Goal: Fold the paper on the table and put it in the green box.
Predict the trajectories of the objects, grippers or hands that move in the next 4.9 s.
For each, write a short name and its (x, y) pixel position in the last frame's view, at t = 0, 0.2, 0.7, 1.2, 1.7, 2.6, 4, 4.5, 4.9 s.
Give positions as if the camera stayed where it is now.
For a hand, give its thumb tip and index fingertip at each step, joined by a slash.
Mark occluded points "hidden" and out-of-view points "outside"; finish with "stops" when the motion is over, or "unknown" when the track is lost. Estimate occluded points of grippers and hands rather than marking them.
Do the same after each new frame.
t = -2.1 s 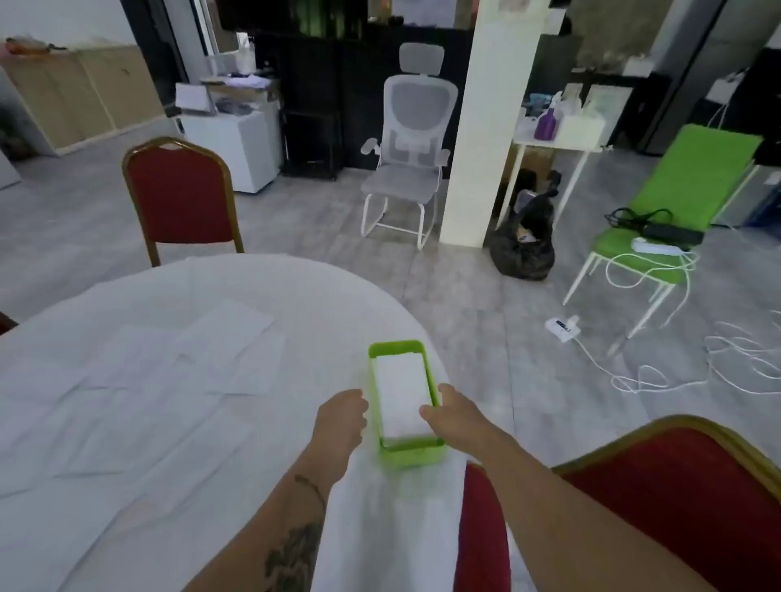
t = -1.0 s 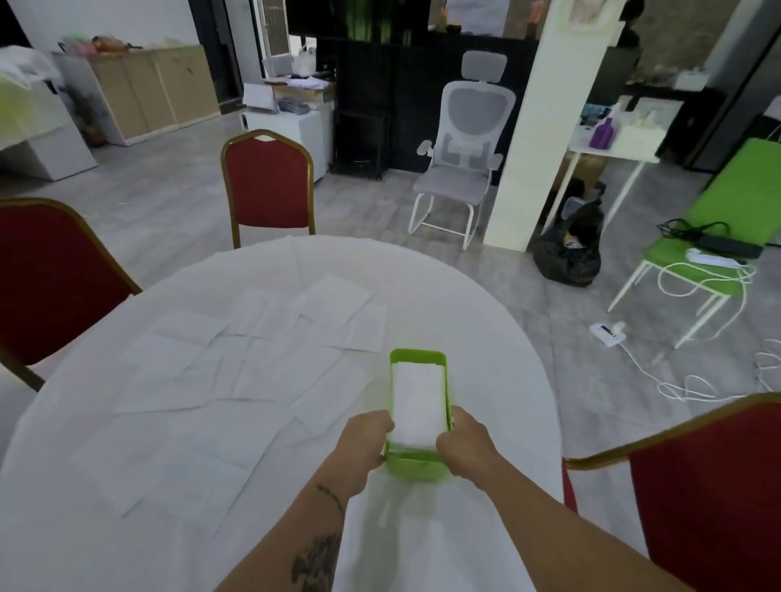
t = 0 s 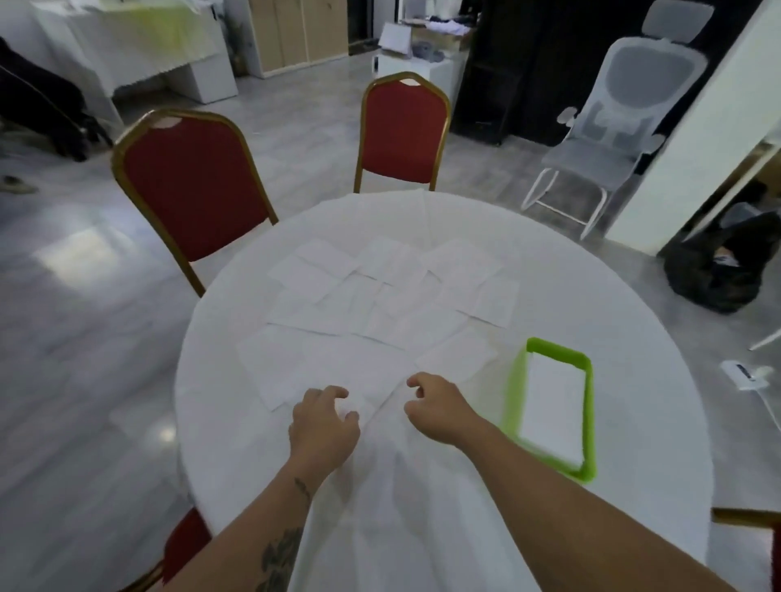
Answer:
white paper napkin: (354, 381) (353, 383) (343, 383) (347, 385) (334, 385) (327, 403) (543, 405) (554, 404) (554, 404)
left hand: (352, 411)/(345, 391) (355, 425)/(333, 382) (351, 427)/(328, 382) (346, 431)/(332, 389) (338, 424)/(327, 390) (320, 436)/(311, 408) (494, 417)/(511, 408) (410, 400)/(423, 392) (330, 394)/(322, 373)
right hand: (413, 406)/(409, 381) (400, 393)/(398, 369) (381, 392)/(382, 369) (384, 388)/(393, 367) (367, 365)/(366, 367) (347, 410)/(345, 399) (562, 408)/(576, 387) (479, 374)/(473, 356) (406, 391)/(399, 376)

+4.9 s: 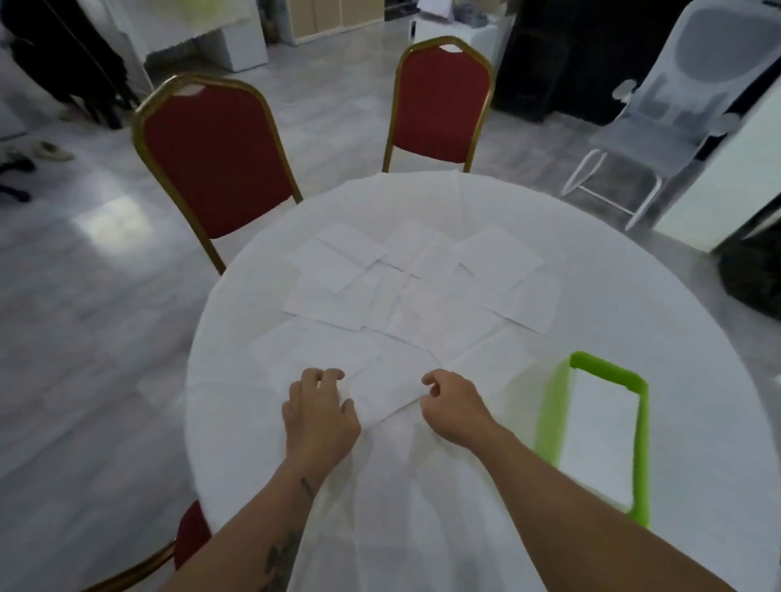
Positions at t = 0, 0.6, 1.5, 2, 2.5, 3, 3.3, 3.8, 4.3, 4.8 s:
white paper napkin: (305, 354) (319, 359) (385, 395) (369, 404) (366, 408) (456, 369) (587, 411) (593, 431) (602, 430) (607, 434)
white paper napkin: (388, 381) (388, 381) (388, 381) (388, 381) (388, 381) (388, 381) (388, 381) (388, 381) (388, 381) (410, 386)
left hand: (347, 398)/(340, 374) (315, 391)/(314, 392) (364, 449)/(368, 440) (347, 441)/(344, 413) (349, 449)/(345, 418) (406, 411)/(406, 390) (506, 416)/(510, 405) (557, 454)/(556, 417) (549, 444)/(550, 419) (408, 423)/(396, 390)
right hand: (430, 402)/(422, 381) (377, 376)/(382, 357) (429, 408)/(418, 404) (400, 426)/(402, 408) (379, 409)/(385, 397) (478, 388)/(480, 392) (620, 420)/(611, 418) (615, 443)/(642, 419) (593, 414)/(589, 392) (457, 414)/(455, 390)

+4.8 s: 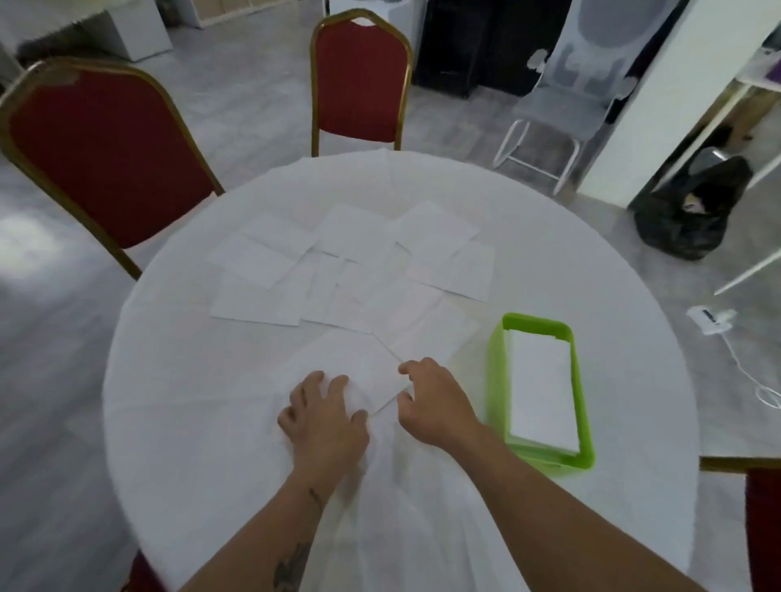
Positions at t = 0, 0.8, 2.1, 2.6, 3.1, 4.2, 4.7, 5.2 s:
white paper napkin: (348, 372) (346, 378) (341, 406) (450, 381) (554, 397) (546, 382) stops
left hand: (358, 410)/(343, 379) (350, 427)/(352, 397) (321, 445)/(341, 411) (400, 400)/(406, 372) (485, 405)/(508, 381) (429, 388)/(447, 364) (385, 367)/(394, 332) (390, 374)/(398, 349)
right hand: (404, 392)/(402, 369) (412, 383)/(407, 379) (377, 404)/(379, 398) (479, 378)/(471, 375) (566, 412)/(577, 391) (487, 361)/(487, 337) (438, 372)/(457, 357) (434, 363)/(446, 341)

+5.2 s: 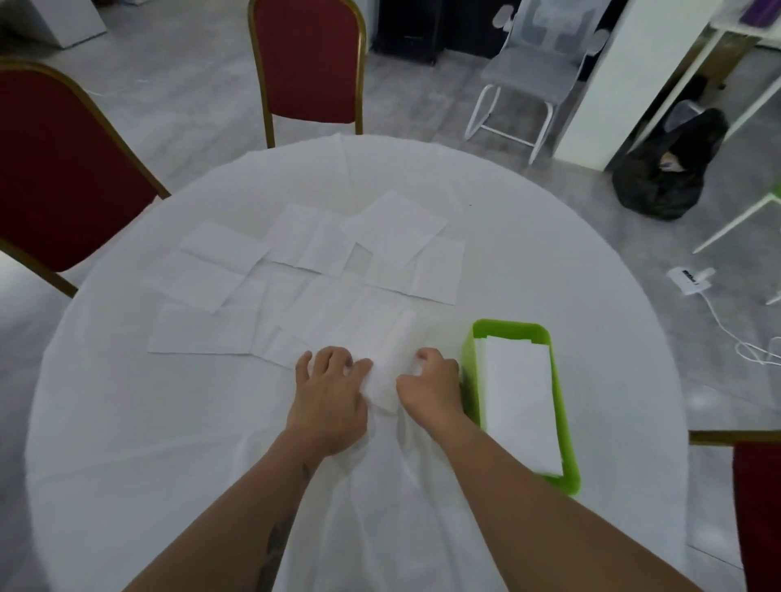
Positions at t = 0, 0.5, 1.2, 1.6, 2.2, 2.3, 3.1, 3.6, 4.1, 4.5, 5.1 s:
white paper napkin: (388, 354) (379, 346) (376, 363) (378, 357) (390, 374) (395, 365) (501, 387) (503, 390) (520, 393) stops
left hand: (357, 398)/(365, 367) (355, 385)/(357, 383) (357, 401)/(346, 369) (366, 403)/(358, 400) (377, 421)/(372, 416) (367, 413)/(369, 405) (470, 430)/(483, 404) (421, 417)/(442, 407) (355, 382)/(349, 365) (362, 361)/(347, 333) (366, 359)/(353, 344)
right hand: (404, 381)/(417, 351) (410, 380)/(413, 343) (396, 384)/(402, 356) (409, 393)/(406, 371) (407, 386)/(399, 387) (415, 374)/(415, 381) (532, 404)/(547, 365) (516, 399)/(508, 363) (398, 389)/(400, 354) (398, 378)/(404, 342) (402, 383)/(406, 346)

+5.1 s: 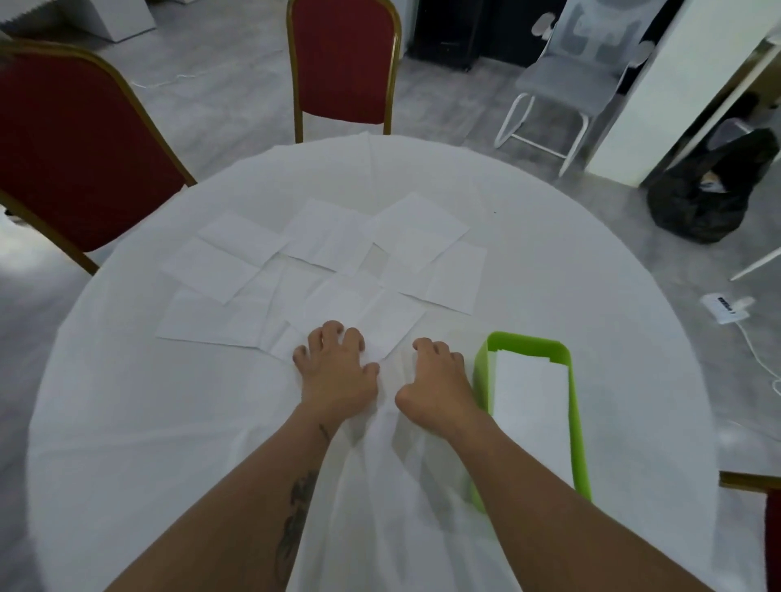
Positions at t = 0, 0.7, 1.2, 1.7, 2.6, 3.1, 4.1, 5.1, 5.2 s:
white paper napkin: (364, 317) (369, 354) (361, 362) (379, 364) (527, 419) (519, 417) (535, 424) stops
white paper napkin: (287, 315) (287, 315) (287, 315) (287, 315) (287, 315) (287, 315) (315, 317) (343, 385) (339, 387)
left hand: (373, 363)/(361, 346) (346, 368)/(352, 377) (366, 413)/(351, 391) (372, 409)/(370, 412) (470, 417)/(489, 399) (440, 402)/(459, 399) (326, 367)/(302, 334) (307, 410)/(309, 399) (299, 413)/(295, 396)
right hand: (408, 391)/(415, 353) (412, 382)/(417, 356) (400, 403)/(404, 383) (394, 386)/(390, 395) (560, 430)/(570, 394) (535, 430)/(524, 403) (378, 398)/(378, 366) (377, 398)/(373, 388) (374, 404)/(374, 395)

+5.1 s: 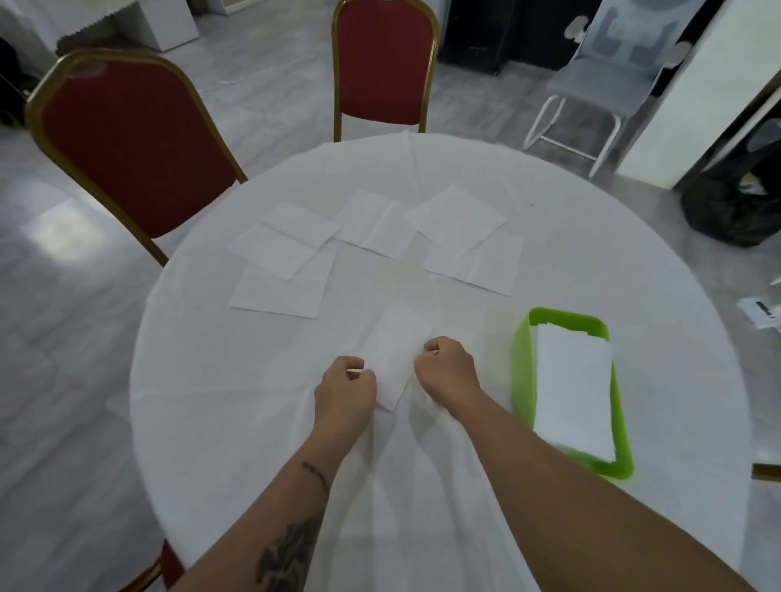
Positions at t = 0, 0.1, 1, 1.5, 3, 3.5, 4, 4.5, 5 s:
white paper napkin: (393, 354) (390, 356) (415, 339) (500, 351) (579, 376) stops
white paper napkin: (281, 289) (281, 289) (281, 289) (281, 289) (281, 289) (285, 277) (322, 280) (373, 315) (365, 328)
left hand: (365, 370)/(365, 363) (359, 372)/(353, 360) (391, 366)/(389, 370) (473, 368)/(455, 330) (377, 347)/(388, 334) (309, 324)/(298, 288) (322, 313)/(328, 313) (359, 358)/(366, 354) (353, 378)/(349, 350)
right hand: (426, 364)/(421, 357) (424, 369)/(422, 363) (427, 356)/(421, 369) (538, 348)/(525, 339) (457, 341)/(456, 314) (405, 334)/(401, 312) (417, 324)/(408, 308) (433, 337)/(430, 330) (417, 348)/(423, 338)

